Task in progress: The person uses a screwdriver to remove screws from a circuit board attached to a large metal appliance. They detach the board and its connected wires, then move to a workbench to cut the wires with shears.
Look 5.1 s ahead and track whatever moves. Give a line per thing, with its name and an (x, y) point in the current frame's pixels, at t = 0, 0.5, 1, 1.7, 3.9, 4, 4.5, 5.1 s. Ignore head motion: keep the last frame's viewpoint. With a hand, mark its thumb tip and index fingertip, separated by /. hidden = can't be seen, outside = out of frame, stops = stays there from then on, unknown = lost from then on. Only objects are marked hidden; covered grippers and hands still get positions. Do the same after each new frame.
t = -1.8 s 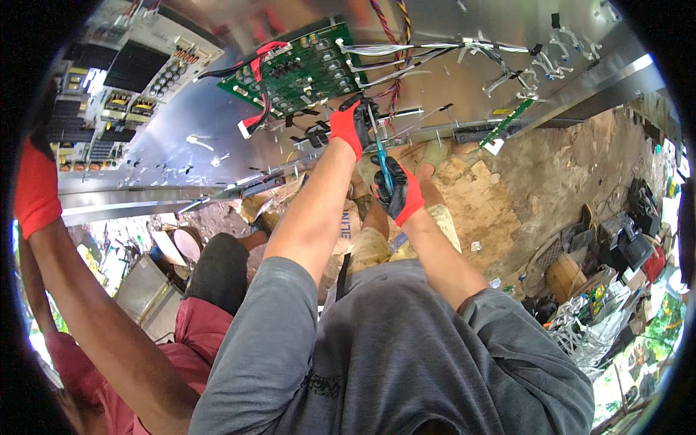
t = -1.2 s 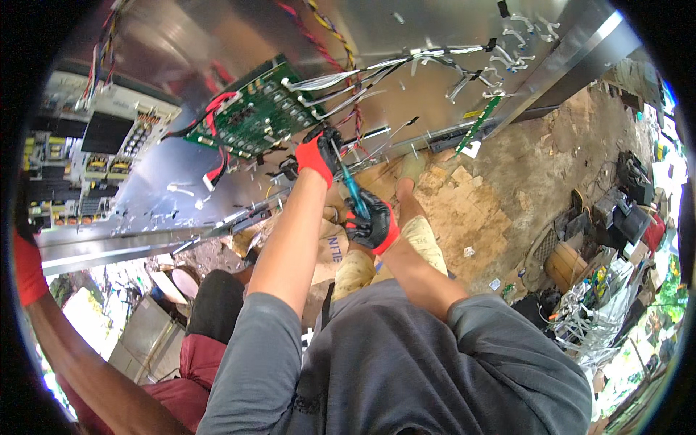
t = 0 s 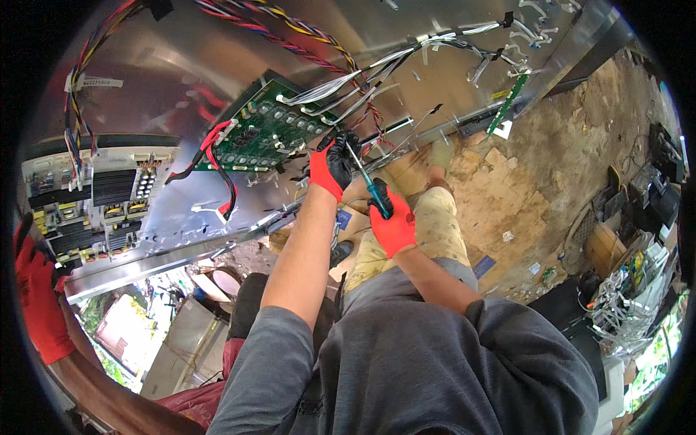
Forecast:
teal-handled screwdriver: (370, 185) (366, 192) (370, 187) (375, 175) (469, 179) (474, 175) (471, 176) (472, 182)
left hand: (341, 135)/(343, 131) (341, 132)/(344, 132) (342, 130)/(348, 130) (338, 124)/(344, 126) (347, 133)/(341, 131) (355, 115)/(356, 115) (354, 115)/(355, 116) (345, 120)/(351, 123)
right hand: (375, 203)/(380, 187) (370, 208)/(375, 199) (371, 200)/(375, 193) (377, 190)/(392, 167) (476, 196)/(484, 182) (479, 193)/(488, 180) (477, 195)/(486, 182) (477, 202)/(487, 188)

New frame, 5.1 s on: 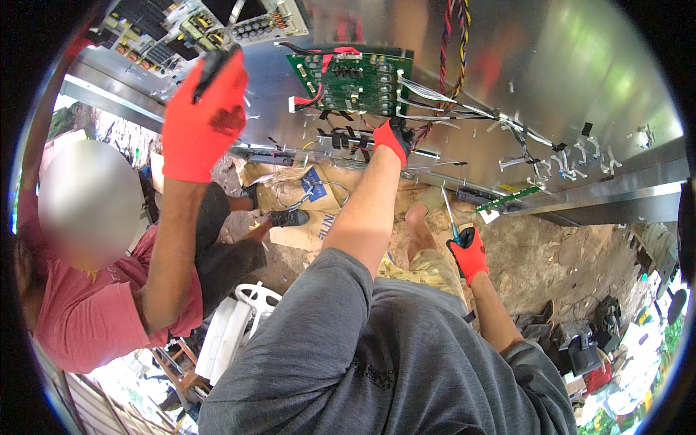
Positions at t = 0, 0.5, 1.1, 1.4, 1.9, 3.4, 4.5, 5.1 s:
teal-handled screwdriver: (455, 228) (451, 228) (445, 228) (443, 225) (442, 225) (444, 227) (417, 219) (364, 197)
left hand: (404, 120)/(406, 125) (418, 127)/(417, 129) (406, 114)/(408, 120) (411, 116)/(412, 122) (408, 119)/(412, 123) (399, 111)/(406, 117) (358, 151)/(370, 153) outside/(349, 0)
right hand: (449, 244)/(461, 241) (446, 242)/(458, 236) (441, 242)/(452, 237) (439, 237)/(449, 232) (436, 238)/(448, 236) (439, 240)/(452, 237) (420, 225)/(418, 226) (367, 219)/(369, 202)

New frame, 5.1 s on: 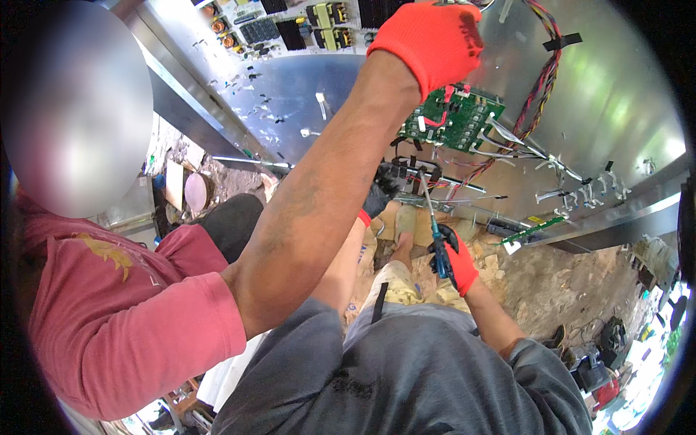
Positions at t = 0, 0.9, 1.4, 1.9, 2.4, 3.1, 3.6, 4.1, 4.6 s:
teal-handled screwdriver: (434, 224) (395, 190) (394, 189) (393, 188) (391, 190) (392, 190) (400, 197) (394, 196) (380, 207)
left hand: (434, 36)/(444, 42) (395, 128)/(403, 131) (391, 144)/(397, 146) (393, 143)/(397, 144) (391, 144)/(394, 143) (396, 143)/(399, 145) (346, 131)/(344, 119) outside (384, 145)/(381, 147)
right hand: (439, 244)/(436, 229) (391, 199)/(397, 188) (391, 199)/(395, 187) (390, 200)/(396, 186) (388, 202)/(393, 188) (392, 203)/(393, 190) (401, 211)/(394, 208) (399, 192)/(387, 184) (382, 201)/(375, 199)

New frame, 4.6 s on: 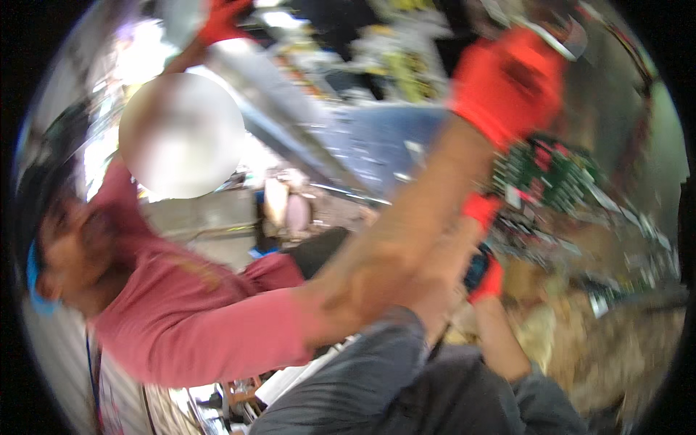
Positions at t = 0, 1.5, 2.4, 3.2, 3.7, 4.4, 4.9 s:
teal-handled screwdriver: (480, 259) (488, 245) (494, 245) (515, 317) (554, 321) (561, 326) (560, 327)
left hand: (492, 194)/(490, 195) (504, 199)/(504, 199) (500, 184)/(497, 183) (499, 181)/(501, 183) (494, 178)/(500, 179) (491, 182)/(497, 178) (496, 179)/(494, 177)
right hand: (483, 253)/(477, 250) (493, 252)/(478, 249) (488, 251)/(507, 246) (510, 329)/(522, 323) (547, 336)/(555, 335) (554, 340)/(562, 339) (553, 338)/(560, 338)

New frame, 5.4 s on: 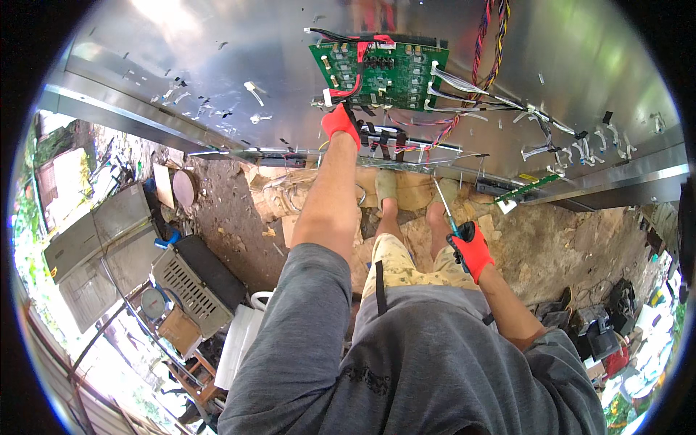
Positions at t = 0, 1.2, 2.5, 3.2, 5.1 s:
teal-handled screwdriver: (454, 224) (471, 202) (330, 132) (327, 129) (305, 126)
left hand: (342, 102)/(347, 104) (296, 166)/(316, 163) (334, 65)/(343, 62) (330, 64)/(342, 57) (321, 62)/(331, 76)
right hand: (450, 238)/(460, 236) (468, 222)/(479, 215) (327, 158)/(333, 144) (327, 153)/(330, 136) (307, 140)/(292, 140)

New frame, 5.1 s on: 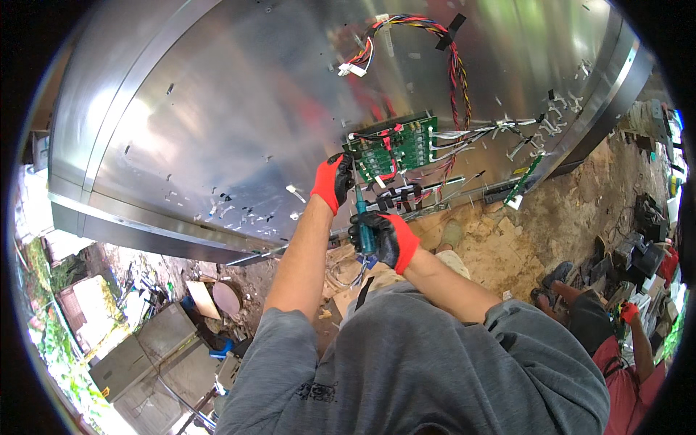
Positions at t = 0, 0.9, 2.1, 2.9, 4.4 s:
teal-handled screwdriver: (361, 207) (365, 208) (360, 204) (365, 196) (441, 242)
left hand: (348, 153)/(358, 162) (352, 151)/(362, 156) (335, 134)/(346, 135) (342, 132)/(348, 133) (335, 139)/(339, 140)
right hand: (367, 216)/(354, 220) (371, 211)/(358, 217) (367, 204)/(361, 213) (365, 214)/(374, 211) (449, 260)/(451, 256)

